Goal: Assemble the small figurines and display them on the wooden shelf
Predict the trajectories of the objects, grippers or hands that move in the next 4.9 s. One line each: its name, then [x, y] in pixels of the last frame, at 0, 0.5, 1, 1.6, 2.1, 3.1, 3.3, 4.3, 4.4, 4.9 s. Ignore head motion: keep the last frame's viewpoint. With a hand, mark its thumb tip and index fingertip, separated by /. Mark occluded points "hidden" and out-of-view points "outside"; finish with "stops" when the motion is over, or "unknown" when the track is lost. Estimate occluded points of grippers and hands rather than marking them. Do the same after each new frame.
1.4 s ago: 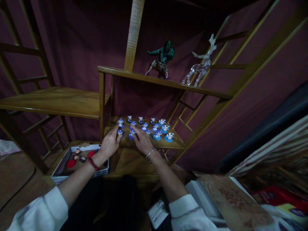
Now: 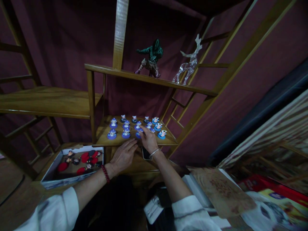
left hand: [132, 151]/[139, 146] [132, 150]/[139, 145] [133, 150]/[140, 145] [140, 150]/[147, 145] stops
right hand: [140, 132]/[138, 126] [141, 131]/[137, 128] [149, 133]/[146, 125] [155, 134]/[154, 127] [153, 133]/[152, 125] [152, 133]/[150, 129] [152, 134]/[150, 129] [166, 134]/[167, 127] [164, 134]/[166, 128] [161, 135]/[163, 128]

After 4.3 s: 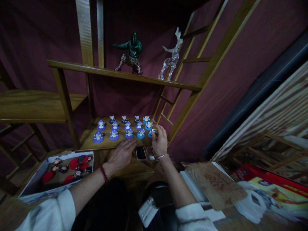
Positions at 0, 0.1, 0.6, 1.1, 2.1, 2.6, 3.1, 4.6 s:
right hand: [154, 132]/[155, 125] [153, 133]/[155, 126] [151, 134]/[152, 127] [151, 134]/[153, 127] [152, 131]/[155, 123] [140, 124]/[137, 119] [138, 126]/[135, 121] [138, 121]/[135, 117]

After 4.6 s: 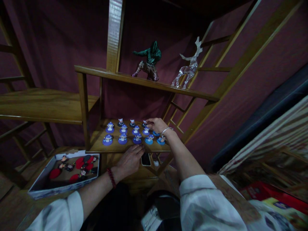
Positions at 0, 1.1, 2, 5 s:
left hand: [138, 158]/[146, 151] [85, 181]/[93, 176] [65, 179]/[69, 176] unknown
right hand: [147, 126]/[144, 122] [84, 179]/[80, 177] [82, 175]/[80, 173] [82, 171]/[82, 166]

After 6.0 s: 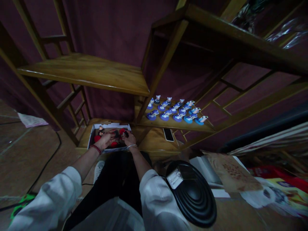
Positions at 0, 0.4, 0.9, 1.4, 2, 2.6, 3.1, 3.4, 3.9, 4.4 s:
dark round figurine base: [117, 135] [116, 135] [116, 134] [113, 131] [113, 130] [113, 132] stops
left hand: [115, 136]/[117, 130] [115, 138]/[116, 133] [115, 136]/[116, 130] [113, 134]/[113, 127] [111, 132]/[112, 128] [111, 133]/[111, 131] stops

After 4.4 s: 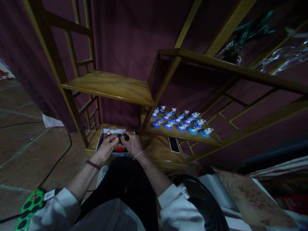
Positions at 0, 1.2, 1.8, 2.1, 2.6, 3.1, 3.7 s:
black-haired doll figurine: [125, 137] [118, 130] [115, 131] [112, 127] [109, 123] [100, 111] [90, 84]
dark round figurine base: [119, 138] [116, 136] [113, 137] [112, 134] [109, 130] [99, 120] [92, 96]
left hand: [120, 139]/[120, 137] [114, 135]/[116, 130] [111, 136]/[112, 131] [109, 133]/[110, 127] [104, 130]/[107, 124] [92, 118]/[94, 112] [82, 91]/[86, 89]
right hand: [122, 138]/[120, 136] [119, 134]/[118, 124] [114, 133]/[113, 124] [110, 136]/[113, 119] [105, 134]/[108, 127] [93, 124]/[98, 115] [85, 100]/[86, 91]

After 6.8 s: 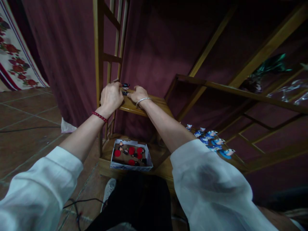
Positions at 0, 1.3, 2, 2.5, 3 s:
left hand: [120, 90]/[122, 87] [130, 147]/[133, 146] [127, 155]/[128, 150] [127, 151]/[128, 149] [129, 154]/[131, 154]
right hand: [127, 94]/[132, 91] [133, 144]/[127, 141] [136, 156]/[133, 154] [136, 156]/[133, 155] [136, 157]/[133, 150]

